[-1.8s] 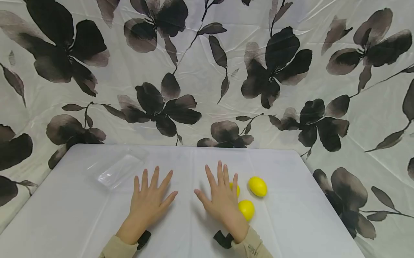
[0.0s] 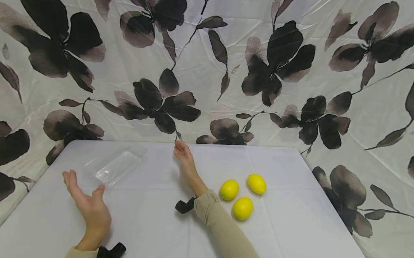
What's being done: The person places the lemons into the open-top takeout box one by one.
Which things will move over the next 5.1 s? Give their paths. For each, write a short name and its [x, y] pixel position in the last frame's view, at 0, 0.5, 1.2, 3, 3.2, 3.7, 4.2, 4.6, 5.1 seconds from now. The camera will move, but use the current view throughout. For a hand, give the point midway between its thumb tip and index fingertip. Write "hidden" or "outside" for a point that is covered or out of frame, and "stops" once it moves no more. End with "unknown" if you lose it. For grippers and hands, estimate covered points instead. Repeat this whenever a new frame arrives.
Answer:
clear plastic takeout box: [116, 166] [116, 166] [116, 166] [136, 172] [140, 172] [145, 174] [151, 175] [156, 179] [162, 184]
left hand: [83, 177] [73, 182] [94, 179] [104, 176] [108, 176] [114, 177] [118, 178] [124, 181] [128, 182]
right hand: [171, 146] [155, 146] [150, 146] [161, 166] [164, 169] [168, 172] [173, 178] [178, 186] [183, 193]

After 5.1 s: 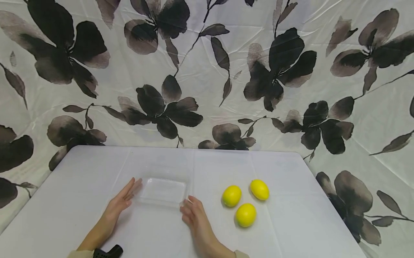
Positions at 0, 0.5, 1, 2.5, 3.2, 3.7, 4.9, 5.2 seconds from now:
clear plastic takeout box: [164, 189] [166, 193] [170, 196] [187, 204] [192, 203] stops
left hand: [130, 187] [134, 182] [142, 177] [170, 171] [174, 176] [173, 178] stops
right hand: [185, 198] [187, 205] [189, 207] [179, 230] [176, 232] [166, 242] [240, 181] [246, 182]

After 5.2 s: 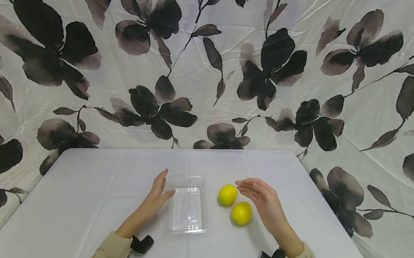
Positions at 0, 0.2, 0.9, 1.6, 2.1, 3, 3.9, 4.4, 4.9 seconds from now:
yellow lemon: [241, 213] [241, 213] [241, 213] [242, 214] [241, 213] [241, 213] [240, 208] [232, 200] [217, 191]
left hand: [165, 178] [167, 184] [172, 204] [176, 206] unknown
right hand: [241, 181] [240, 186] [235, 199] [232, 207] [232, 209] [231, 209] [230, 203] [222, 195] [208, 187]

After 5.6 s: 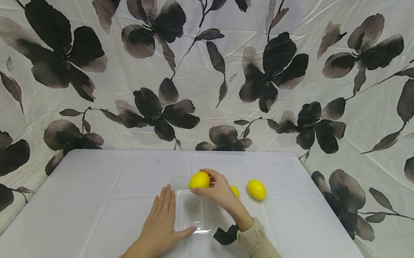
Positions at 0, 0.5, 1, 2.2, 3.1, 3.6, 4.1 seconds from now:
yellow lemon: [199, 182] [192, 178] [187, 183] [184, 193] stops
right hand: [191, 179] [184, 174] [178, 180] [177, 191] [179, 190] stops

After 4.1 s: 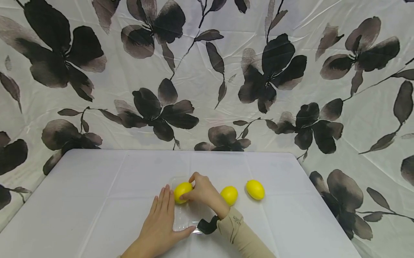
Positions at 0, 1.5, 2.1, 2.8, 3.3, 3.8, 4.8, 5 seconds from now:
yellow lemon: [229, 196] [229, 196] [229, 196] [229, 196] [229, 197] [229, 196] [218, 186] [212, 189]
right hand: [180, 189] [193, 182] [215, 176] [220, 192] [220, 193] [219, 192] [208, 184] [202, 187]

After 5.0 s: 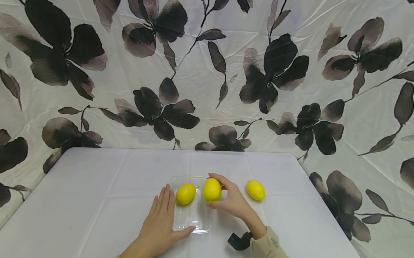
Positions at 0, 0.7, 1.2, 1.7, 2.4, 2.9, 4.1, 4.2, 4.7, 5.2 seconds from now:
yellow lemon: [212, 190] [199, 201] [198, 205] [195, 208] [194, 209] [195, 211] [194, 213] [194, 213] [193, 211] [192, 209]
right hand: [202, 187] [190, 200] [189, 207] [186, 209] [187, 208] [186, 211] [187, 214] [188, 213] [187, 213] [185, 210]

